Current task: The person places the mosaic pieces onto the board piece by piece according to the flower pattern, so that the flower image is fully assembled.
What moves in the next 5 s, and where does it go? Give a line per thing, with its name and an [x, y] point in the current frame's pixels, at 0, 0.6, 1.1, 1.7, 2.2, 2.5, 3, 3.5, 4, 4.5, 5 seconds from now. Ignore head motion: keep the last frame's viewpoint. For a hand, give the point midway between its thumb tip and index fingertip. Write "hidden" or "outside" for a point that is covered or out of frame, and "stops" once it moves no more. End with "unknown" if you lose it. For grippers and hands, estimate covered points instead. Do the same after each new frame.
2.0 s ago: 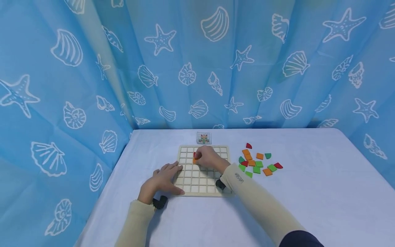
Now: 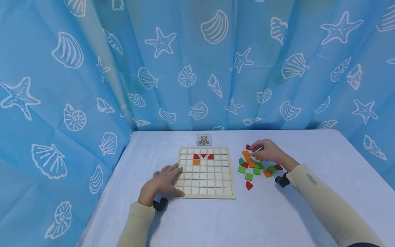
orange square tile: [246, 154] [246, 154] [245, 153] [244, 152] [244, 151] [243, 149] [243, 143] [237, 142] [229, 146] [213, 153] [204, 160]
right hand: [250, 151] [245, 151] [243, 151] [243, 151] [243, 151] [242, 148] [240, 141] [235, 139] [227, 144] [213, 150] [206, 157]

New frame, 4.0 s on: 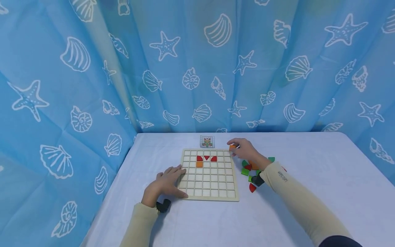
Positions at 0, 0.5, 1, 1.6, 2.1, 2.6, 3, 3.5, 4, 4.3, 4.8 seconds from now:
orange square tile: [232, 148] [216, 155] [207, 162] stops
right hand: [230, 145] [216, 152] [209, 159] [208, 163] [208, 163] [208, 163] [209, 161] [226, 157] [242, 153] [253, 152] [264, 155]

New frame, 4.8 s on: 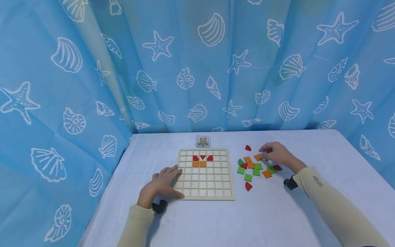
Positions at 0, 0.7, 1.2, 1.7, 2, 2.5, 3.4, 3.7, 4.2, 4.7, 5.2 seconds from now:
orange square tile: [258, 157] [258, 157] [258, 155] [259, 149] [257, 146] [241, 147] [210, 160] [209, 164] stops
right hand: [259, 153] [256, 156] [257, 155] [259, 148] [255, 143] [240, 146] [212, 158] [212, 161] stops

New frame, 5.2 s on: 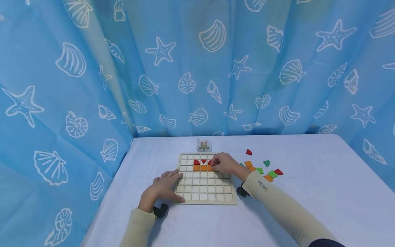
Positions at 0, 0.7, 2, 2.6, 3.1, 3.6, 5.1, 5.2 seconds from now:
orange square tile: [248, 164] [248, 164] [248, 164] [247, 161] [247, 160] [247, 156] [240, 151] [237, 153]
right hand: [214, 166] [228, 158] [248, 161] [246, 159] [246, 159] [247, 156] [239, 152] [236, 152]

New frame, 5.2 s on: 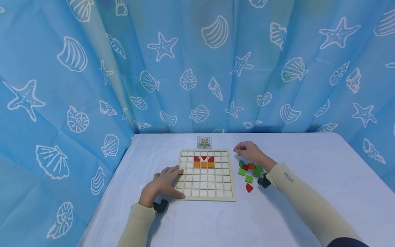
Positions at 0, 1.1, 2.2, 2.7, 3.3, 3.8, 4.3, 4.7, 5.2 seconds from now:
orange square tile: [238, 151] [220, 156] [203, 170] stops
right hand: [236, 150] [220, 155] [206, 167] [206, 171] [207, 170] [216, 168] [235, 156] [242, 155] [240, 162]

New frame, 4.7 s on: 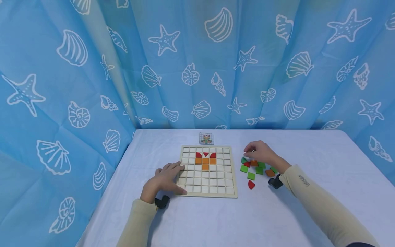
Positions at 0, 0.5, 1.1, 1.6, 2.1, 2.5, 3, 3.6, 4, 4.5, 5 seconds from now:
dark green quarter-circle tile: [244, 160] [243, 159] [240, 158] [235, 152] [218, 157] [204, 158] [198, 165] stops
right hand: [245, 152] [242, 159] [240, 157] [236, 153] [220, 156] [207, 159] [201, 164] [201, 165] [202, 164] [215, 160] [228, 157]

